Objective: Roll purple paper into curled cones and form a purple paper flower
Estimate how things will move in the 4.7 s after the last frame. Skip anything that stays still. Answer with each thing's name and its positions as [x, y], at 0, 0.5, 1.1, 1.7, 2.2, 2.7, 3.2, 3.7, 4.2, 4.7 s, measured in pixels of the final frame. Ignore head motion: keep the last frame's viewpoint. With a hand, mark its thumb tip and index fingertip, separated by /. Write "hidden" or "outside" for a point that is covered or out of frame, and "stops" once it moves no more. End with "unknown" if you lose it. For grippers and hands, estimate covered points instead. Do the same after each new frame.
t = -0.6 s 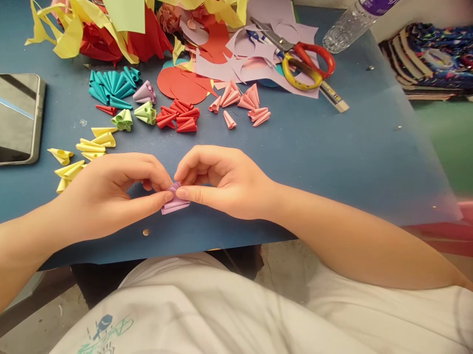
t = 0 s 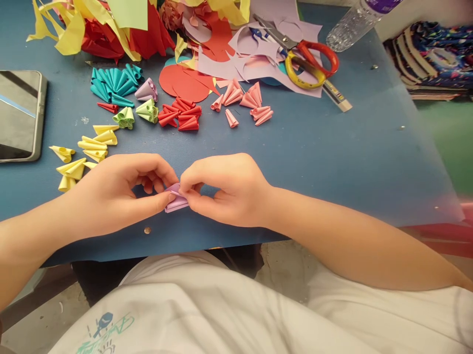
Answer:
purple paper flower of rolled cones: [176, 199] [175, 207] [175, 204] [176, 203] [177, 201] [178, 204] [180, 203] [180, 205] [180, 211] [181, 213]
left hand: [186, 200]/[178, 195] [186, 205]/[177, 204] [186, 202]/[176, 200] [185, 203]/[177, 198] [176, 195]/[175, 199] [172, 194]/[174, 197] [170, 190]/[168, 195] [175, 192]/[174, 195] [174, 203]/[178, 207] [174, 202]/[170, 211]
right hand: [186, 188]/[184, 198] [177, 202]/[174, 204] [183, 190]/[177, 199] [178, 193]/[180, 196] [186, 189]/[182, 191] [187, 188]/[180, 190] [184, 189]/[182, 184] [184, 195]/[180, 188] [185, 203]/[182, 197] [188, 201]/[182, 202]

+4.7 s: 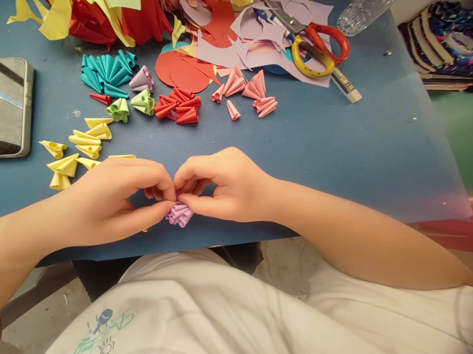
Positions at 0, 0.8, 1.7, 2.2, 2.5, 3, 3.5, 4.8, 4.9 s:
purple paper flower of rolled cones: [178, 211] [176, 199] [172, 194] [175, 190] [174, 190] [178, 196] [175, 203] [176, 199] [175, 198]
left hand: [170, 200]/[167, 210] [167, 183]/[173, 179] [172, 178]/[164, 176] [171, 181]/[167, 176] [164, 178]/[164, 175] [175, 185]/[167, 180] [169, 188]/[167, 192] [176, 187]/[170, 185] [175, 185]/[169, 186]
right hand: [186, 199]/[179, 200] [182, 181]/[176, 184] [177, 186]/[171, 182] [179, 179]/[176, 178] [179, 181]/[175, 178] [188, 178]/[182, 189] [184, 189]/[178, 197] [187, 183]/[182, 190] [186, 182]/[183, 189]

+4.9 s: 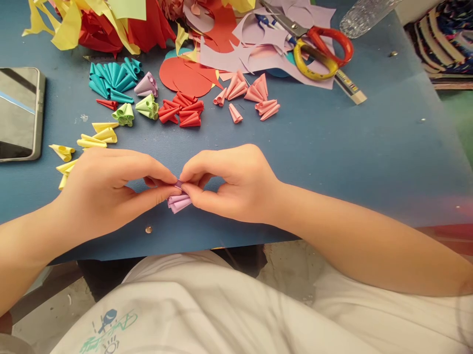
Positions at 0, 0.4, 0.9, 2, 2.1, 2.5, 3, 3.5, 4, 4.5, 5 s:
purple paper flower of rolled cones: [179, 200] [178, 199] [177, 198] [176, 201] [176, 200] [178, 197] [179, 196] [177, 202] [179, 185] [178, 188] [177, 191]
left hand: [179, 187]/[173, 188] [177, 188]/[174, 188] [171, 182]/[173, 186] [175, 190]/[170, 197] [176, 189]/[173, 196] [177, 188]/[174, 197] [175, 187]/[175, 189] [172, 192]/[171, 197] [186, 188]/[181, 181] [187, 181]/[175, 187] [183, 183]/[175, 184]
right hand: [189, 184]/[187, 191] [184, 185]/[182, 191] [183, 185]/[182, 189] [183, 189]/[177, 190] [184, 187]/[176, 188] [188, 181]/[177, 181] [190, 178]/[176, 182] [185, 186]/[174, 189] [195, 169]/[181, 174] [194, 176]/[182, 187] [187, 181]/[185, 188]

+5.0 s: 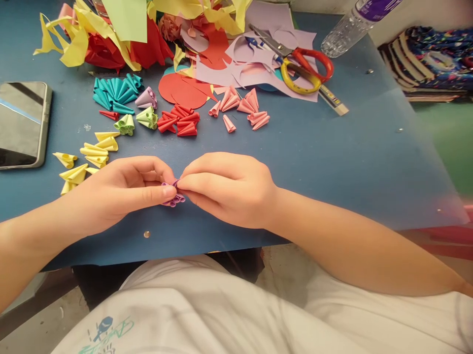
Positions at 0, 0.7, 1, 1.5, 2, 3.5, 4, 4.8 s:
purple paper flower of rolled cones: [175, 196] [173, 186] [171, 189] [174, 197] [176, 198] [175, 185] [172, 179] [175, 180]
left hand: [181, 189]/[174, 190] [179, 183]/[177, 181] [180, 190]/[176, 188] [186, 196]/[182, 196] [193, 196]/[181, 197] [183, 186]/[174, 176] [177, 182]/[177, 171] [174, 186]/[178, 172]
right hand: [185, 187]/[182, 193] [191, 183]/[180, 190] [184, 182]/[179, 184] [171, 203]/[186, 195] [181, 193]/[177, 193] [173, 202]/[182, 190] [180, 192]/[184, 191] [180, 195]/[188, 185]

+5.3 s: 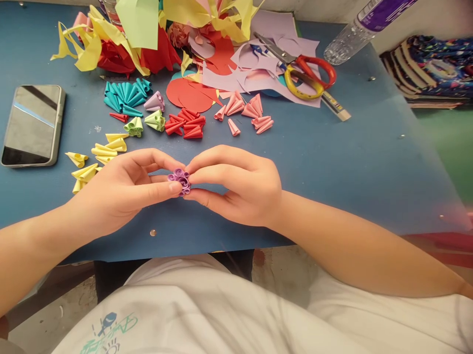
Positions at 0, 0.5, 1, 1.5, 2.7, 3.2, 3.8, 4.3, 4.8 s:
purple paper flower of rolled cones: [181, 182] [180, 184] [178, 184] [177, 192] [176, 186] [174, 189] [176, 189] stops
left hand: [189, 191]/[182, 175] [188, 187]/[184, 180] [192, 190]/[189, 182] [192, 211]/[183, 198] [185, 195]/[181, 192] [183, 188]/[178, 196] [186, 190]/[180, 197] [187, 188]/[181, 195] [182, 185]/[179, 192]
right hand: [184, 199]/[189, 191] [194, 185]/[192, 190] [197, 188]/[184, 193] [195, 195]/[193, 206] [185, 190]/[196, 192] [181, 201]/[192, 185] [180, 205]/[194, 189] [179, 210]/[190, 194] [191, 187]/[186, 191]

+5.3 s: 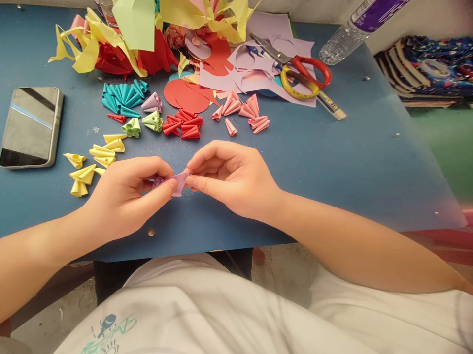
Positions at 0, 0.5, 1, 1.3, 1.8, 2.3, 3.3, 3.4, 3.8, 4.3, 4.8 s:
purple paper flower of rolled cones: [174, 183] [171, 183] [169, 182] [171, 183] [177, 200] [184, 198] [180, 214] [180, 213] [181, 195] [181, 172] [183, 184]
left hand: [180, 184]/[176, 192] [176, 184]/[174, 189] [174, 182]/[173, 189] [175, 184]/[174, 189] [187, 183]/[179, 191] [190, 192]/[182, 191] [195, 205]/[183, 201] [194, 202]/[181, 199] [188, 189]/[174, 188] [177, 175]/[183, 162] [185, 185]/[182, 180]
right hand: [180, 188]/[192, 173] [186, 187]/[185, 183] [183, 188]/[180, 190] [185, 185]/[184, 183] [186, 187]/[190, 189] [193, 184]/[192, 190] [186, 202]/[184, 206] [185, 207]/[185, 205] [180, 225]/[182, 191] [183, 188]/[188, 171] [184, 194]/[187, 179]

